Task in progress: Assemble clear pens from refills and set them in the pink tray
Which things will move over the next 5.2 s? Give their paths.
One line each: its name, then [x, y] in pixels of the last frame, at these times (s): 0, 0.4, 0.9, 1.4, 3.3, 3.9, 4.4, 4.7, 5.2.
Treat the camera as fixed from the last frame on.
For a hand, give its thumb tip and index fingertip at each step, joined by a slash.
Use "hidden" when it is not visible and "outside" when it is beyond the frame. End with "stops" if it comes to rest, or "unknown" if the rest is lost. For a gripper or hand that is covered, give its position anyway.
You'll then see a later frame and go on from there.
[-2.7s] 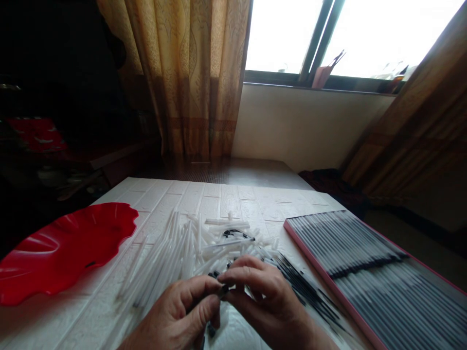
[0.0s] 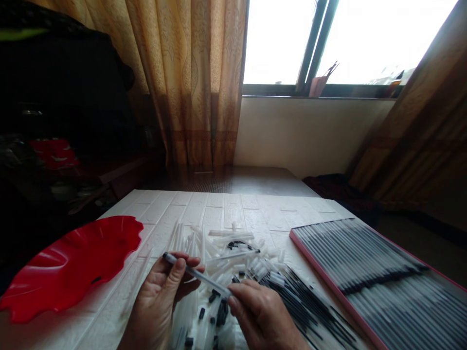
clear pen with black end: [197, 274] [198, 275] [198, 273] [210, 284] [453, 334] hidden hidden hidden hidden
left hand: [191, 261]/[183, 259] [196, 260]/[183, 260] [194, 256]/[187, 257] [212, 273]/[212, 274] [205, 284]/[205, 259] [190, 264]/[195, 247] [202, 284]/[204, 280] [200, 284]/[204, 281] [183, 271]/[187, 262]
right hand: [230, 296]/[225, 310] [228, 298]/[224, 312] [225, 299]/[222, 317] [225, 304]/[218, 303] [422, 308]/[398, 298] [379, 288]/[363, 280] [259, 259]/[255, 266] [266, 260]/[260, 265] [265, 315]/[262, 317]

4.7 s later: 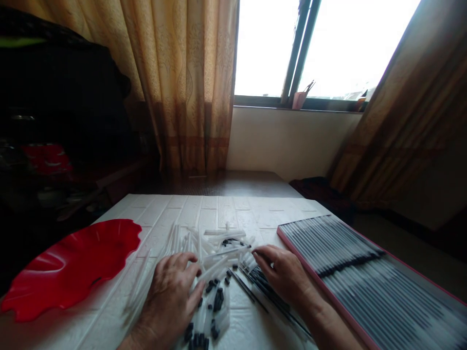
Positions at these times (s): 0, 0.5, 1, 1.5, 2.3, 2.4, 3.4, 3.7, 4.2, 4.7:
clear pen barrel: hidden [199, 266] [196, 293] [198, 284] [205, 282] [204, 279] [216, 287] stops
small black pen end plug: hidden hidden hidden hidden [235, 267] [235, 267] [226, 278] [225, 281] stops
left hand: [198, 278]/[202, 275] [185, 261]/[187, 255] [197, 261]/[199, 255] [209, 283]/[220, 269] [207, 281]/[214, 270] [207, 281]/[213, 268] [221, 285]/[223, 279] [222, 288]/[223, 288] [221, 289]/[225, 285] [219, 292]/[225, 287]
right hand: [256, 253]/[251, 259] [256, 302]/[253, 304] [253, 273]/[249, 281] [254, 270]/[254, 279] [250, 256]/[241, 260] [243, 264]/[235, 266] [225, 279]/[223, 280] [225, 282]/[222, 281] [226, 282]/[222, 280] [227, 284]/[221, 285]

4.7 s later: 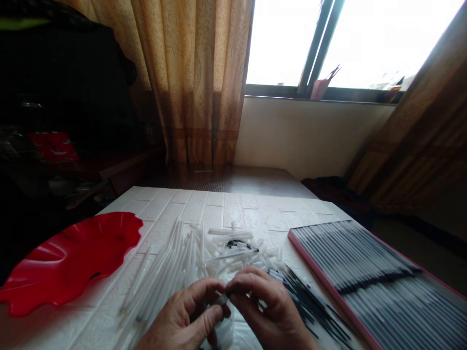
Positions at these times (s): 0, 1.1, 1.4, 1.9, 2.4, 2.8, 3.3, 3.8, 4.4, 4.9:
clear pen barrel: [220, 302] [224, 320] [221, 309] [224, 320] [222, 311] [224, 320] [222, 310] [223, 314] [224, 319] [209, 309]
small black pen end plug: [228, 292] [227, 299] [227, 301] [227, 304] [228, 308] [228, 307] [227, 307] hidden hidden hidden
left hand: [222, 307]/[229, 296] [232, 329]/[234, 337] [229, 313]/[227, 318] [232, 329]/[229, 340] [226, 316]/[225, 324] [233, 327]/[232, 339] [224, 317]/[224, 319] unknown
right hand: [231, 295]/[224, 297] [228, 298]/[245, 331] [232, 307]/[225, 310] [228, 305]/[246, 335] [236, 307]/[231, 318] [229, 302]/[247, 333] [236, 308]/[233, 318] [227, 306]/[252, 331] [228, 314]/[248, 331] [258, 257]/[260, 284]

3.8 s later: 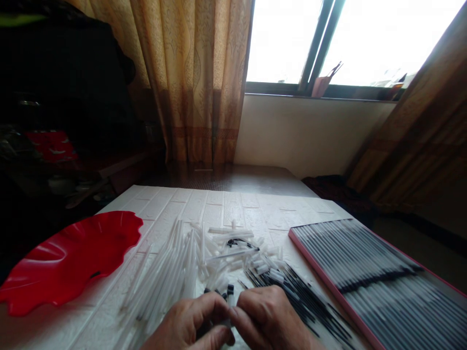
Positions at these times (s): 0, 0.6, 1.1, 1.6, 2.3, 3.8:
clear pen barrel: [224, 313] [225, 318] [210, 308] [193, 297] [215, 292] [223, 297]
right hand: [228, 305]/[253, 330] [229, 313]/[249, 330] [259, 256]/[261, 283] [239, 287]/[240, 311] [232, 291]/[229, 291] [244, 271]/[240, 271]

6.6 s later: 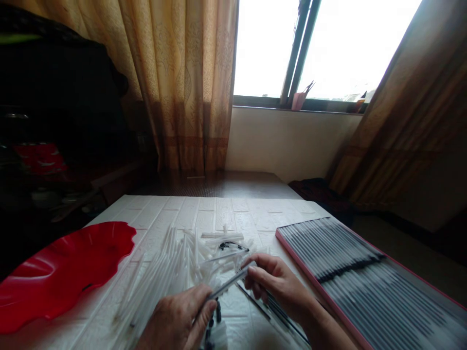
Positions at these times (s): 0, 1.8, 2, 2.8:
clear pen barrel: [228, 283] [408, 312] hidden hidden
right hand: [243, 269]/[239, 272] [381, 290]/[357, 276] [381, 287]/[359, 275] [248, 295]/[247, 295]

